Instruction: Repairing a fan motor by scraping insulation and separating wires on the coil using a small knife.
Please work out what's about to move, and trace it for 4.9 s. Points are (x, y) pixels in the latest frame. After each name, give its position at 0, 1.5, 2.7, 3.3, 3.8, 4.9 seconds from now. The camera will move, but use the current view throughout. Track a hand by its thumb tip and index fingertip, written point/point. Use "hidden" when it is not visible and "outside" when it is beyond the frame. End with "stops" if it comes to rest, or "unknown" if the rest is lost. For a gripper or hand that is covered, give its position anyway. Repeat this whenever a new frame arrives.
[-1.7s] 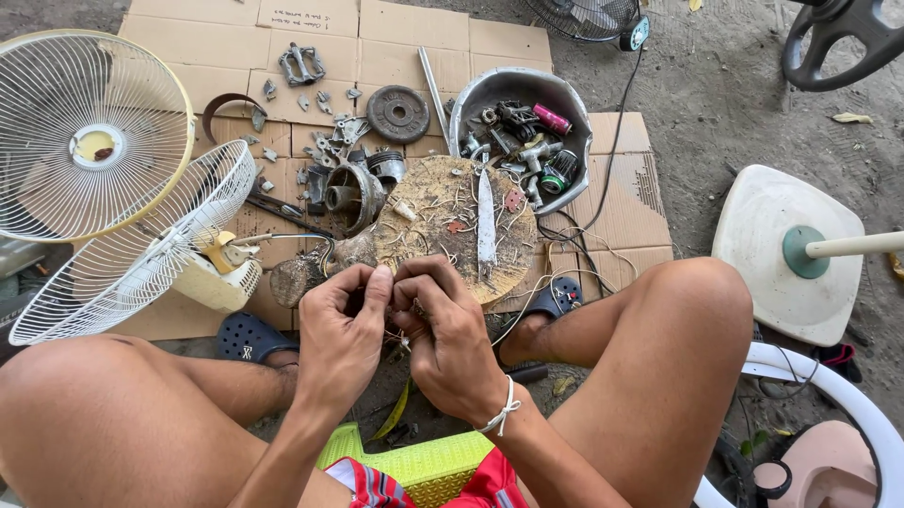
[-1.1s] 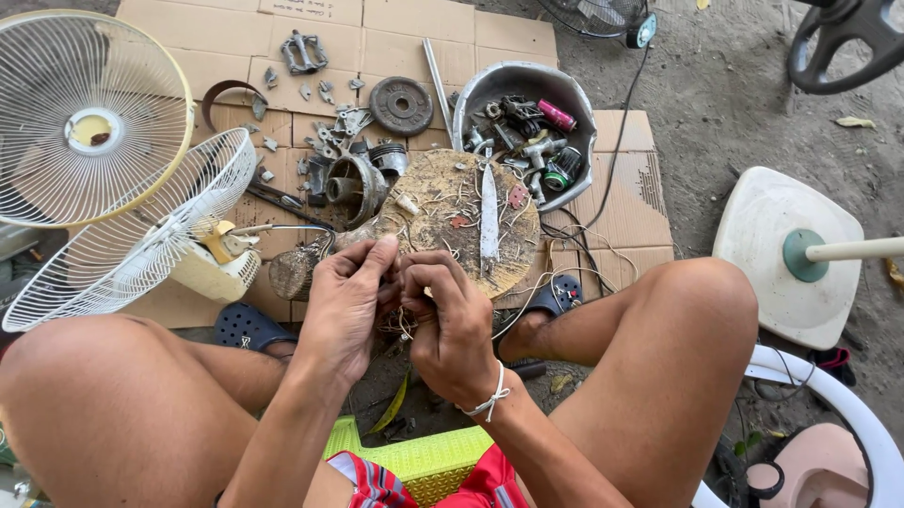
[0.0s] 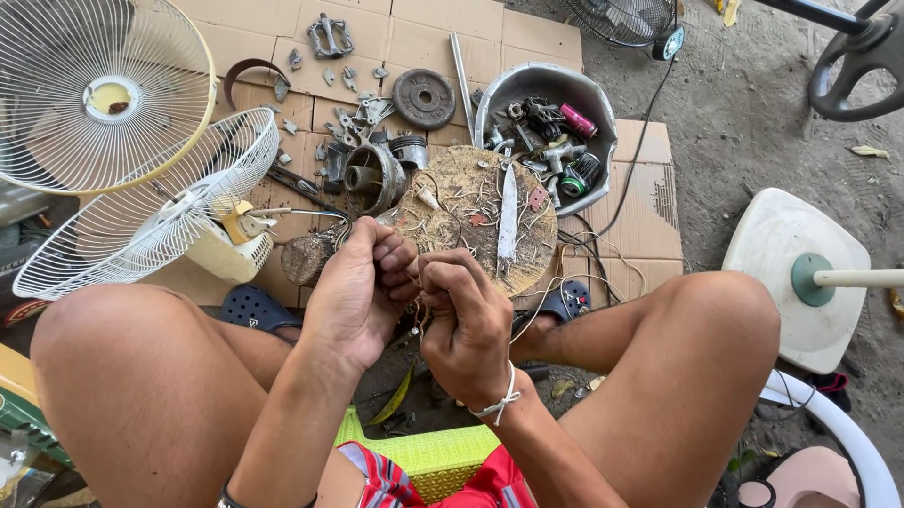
thin cream-insulated copper wire: (417, 299) (475, 300) (428, 274) (442, 304) (440, 301) (452, 267)
left hand: (391, 229)/(367, 250) (337, 201)/(331, 226) (394, 239)/(407, 220) (444, 276)/(444, 267) (445, 269)/(431, 282) (447, 263)/(447, 257)
right hand: (438, 270)/(422, 296) (544, 297)/(560, 273) (433, 269)/(432, 253) (449, 295)/(444, 275) (431, 315)/(434, 285) (451, 275)/(455, 275)

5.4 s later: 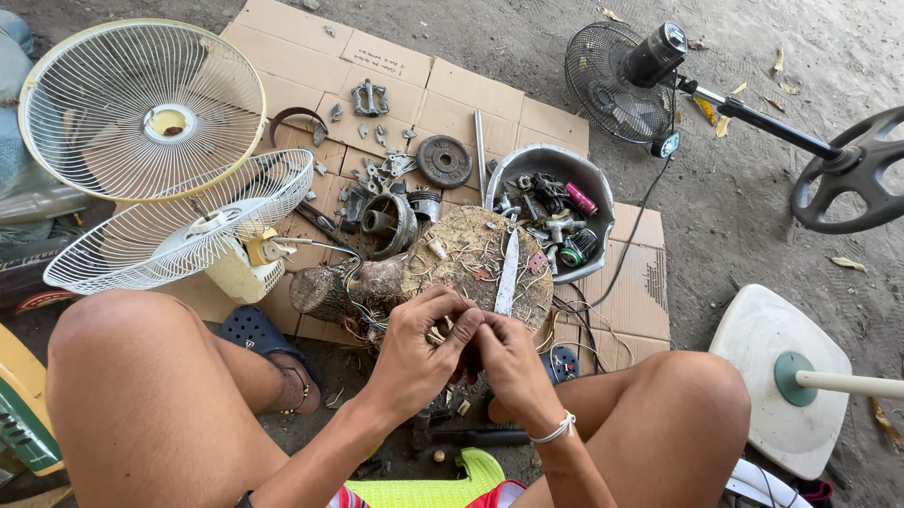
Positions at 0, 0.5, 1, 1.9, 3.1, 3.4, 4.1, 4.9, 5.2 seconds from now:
thin cream-insulated copper wire: (449, 330) (458, 312) (439, 307) (459, 304) (424, 316) (419, 291) (412, 284) (465, 281) (474, 280)
left hand: (485, 317)/(481, 322) (459, 297)/(468, 321) (427, 289)/(433, 309) (422, 284)/(424, 306) (299, 219)/(301, 254) (387, 201)/(398, 244) (391, 214)/(404, 211) (409, 249)/(427, 247) (437, 280)/(447, 243)
right hand: (470, 317)/(455, 333) (451, 322)/(445, 344) (448, 314)/(453, 339) (489, 294)/(492, 309) (579, 268)/(594, 276) (437, 333)/(446, 279) (435, 322)/(422, 312) (483, 292)/(477, 282) (497, 290)/(490, 280)

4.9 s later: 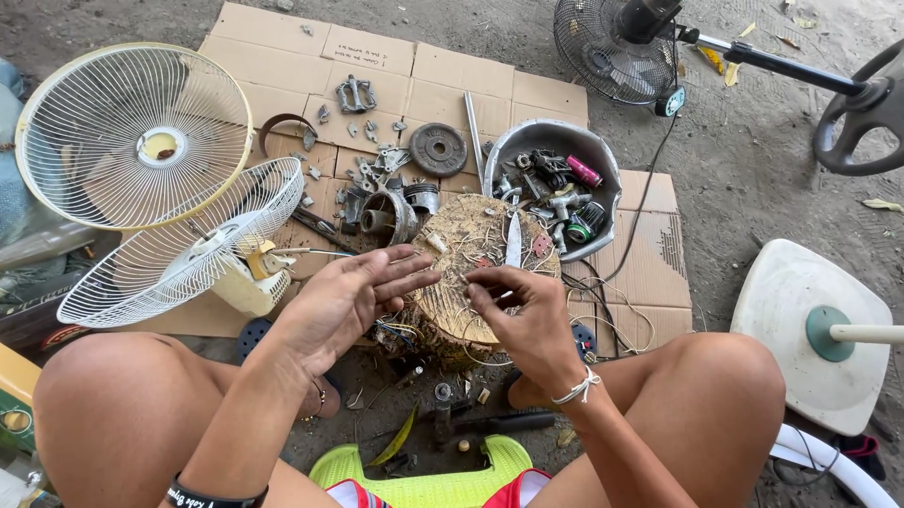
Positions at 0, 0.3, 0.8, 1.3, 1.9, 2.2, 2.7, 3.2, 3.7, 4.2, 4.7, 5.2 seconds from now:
thin cream-insulated copper wire: (449, 279) (457, 279) (446, 282) (440, 297) (438, 298) (436, 303) (442, 296) (433, 301) (452, 300) (450, 308) stops
left hand: (386, 254)/(409, 248) (416, 284)/(425, 243) (407, 261)/(413, 263) (432, 268)/(437, 271) (414, 257)/(431, 251) (435, 267)/(441, 268) (431, 261)/(438, 268) (439, 267)/(444, 271) (450, 278)/(457, 298) (446, 271)/(456, 305) (447, 289)/(441, 333) (446, 307)/(439, 328)
right hand: (468, 289)/(462, 280) (483, 286)/(474, 276) (478, 288)/(469, 278) (452, 312)/(444, 304) (450, 312)/(444, 302) (450, 314)/(441, 304) (448, 307)/(440, 298) (438, 303)/(435, 294) (448, 284)/(449, 290) (450, 307)/(447, 340) (432, 332)/(434, 366) (434, 339)/(430, 373)

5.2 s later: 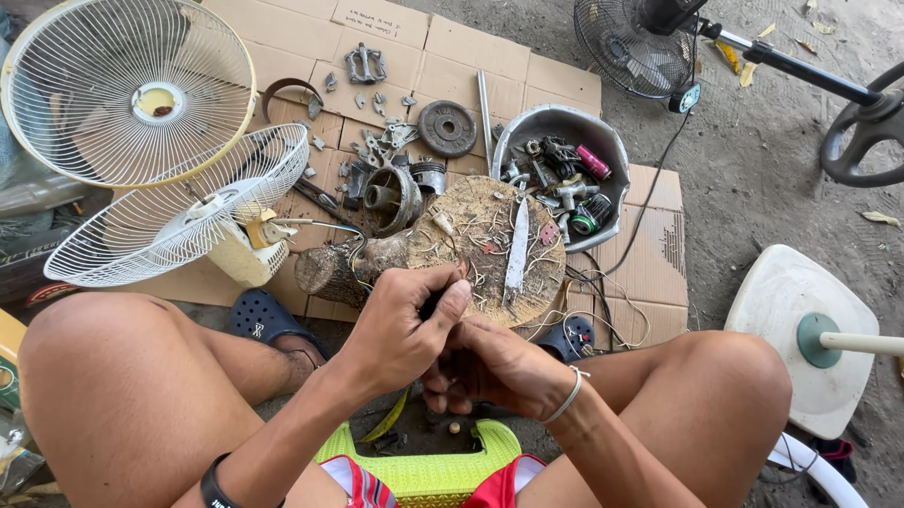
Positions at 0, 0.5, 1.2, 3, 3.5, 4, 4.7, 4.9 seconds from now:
thin cream-insulated copper wire: (463, 299) (480, 244) (526, 272) (501, 268) (353, 232) (458, 304) stops
left hand: (461, 294)/(453, 314) (347, 212)/(355, 230) (386, 243)/(382, 276) (44, 177)/(63, 191) (277, 172)/(296, 200) (458, 275)/(455, 300) (463, 274)/(463, 318) (470, 281)/(467, 321)
right hand: (443, 325)/(437, 359) (642, 209)/(603, 203) (705, 235)/(717, 240) unknown

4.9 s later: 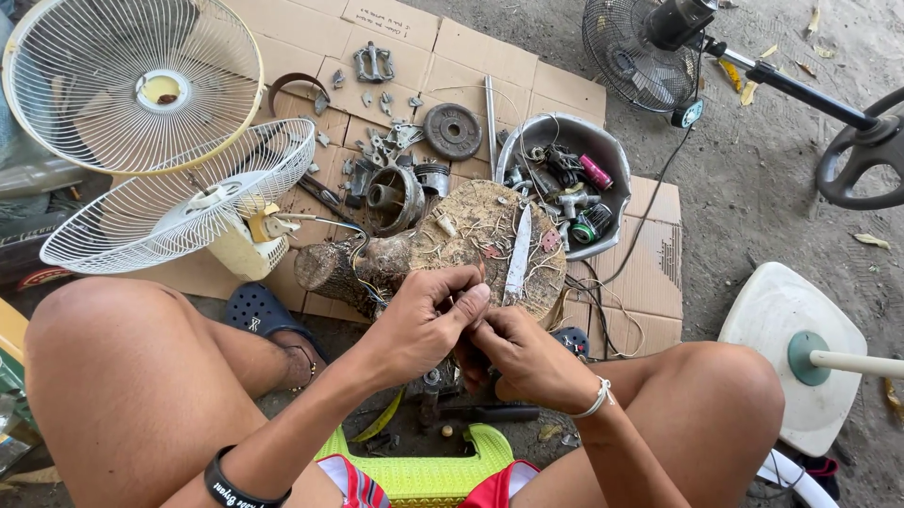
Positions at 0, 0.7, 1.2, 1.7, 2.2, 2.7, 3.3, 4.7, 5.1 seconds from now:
thin cream-insulated copper wire: (475, 305) (468, 280) (431, 260) (455, 266) (475, 291) (467, 294) (476, 286) (419, 277) (446, 246)
left hand: (486, 283)/(481, 323) (458, 263)/(465, 297) (396, 215)/(389, 245) (438, 240)/(451, 275) (474, 268)/(468, 268) (471, 272)/(472, 275) (472, 270)/(487, 291) (403, 229)/(428, 248) (454, 262)/(476, 266)
right hand: (466, 325)/(467, 365) (477, 281)/(476, 311) (620, 259)/(610, 265) (506, 278)/(506, 250) (471, 299)/(460, 287) (472, 305)/(472, 298) (469, 304)/(466, 313) (583, 254)/(584, 244) (537, 253)/(548, 214)

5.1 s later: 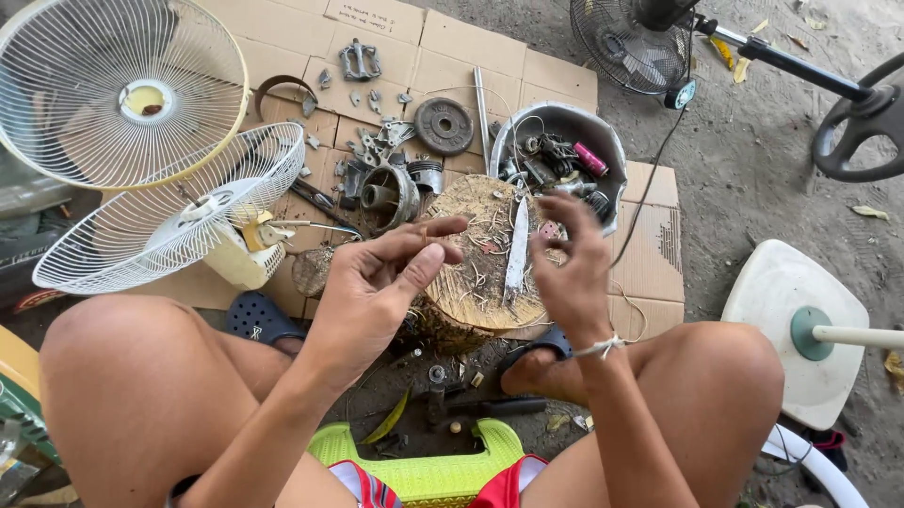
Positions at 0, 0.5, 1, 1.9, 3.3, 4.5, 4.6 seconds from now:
thin cream-insulated copper wire: (431, 243) (432, 254) (450, 252) (438, 295) (428, 284) (378, 272) (330, 225)
left hand: (440, 258)/(463, 261) (412, 237)/(458, 241) (401, 229)/(455, 232) (434, 247)/(439, 230) (405, 219)/(418, 235) (292, 168)/(298, 165) (220, 137)/(236, 143)
right hand: (527, 243)/(536, 203) (447, 292)/(450, 272) (471, 291)/(473, 260) (446, 304)/(447, 304) (427, 298)/(431, 304) (437, 346)/(425, 344) (460, 361)/(448, 353)

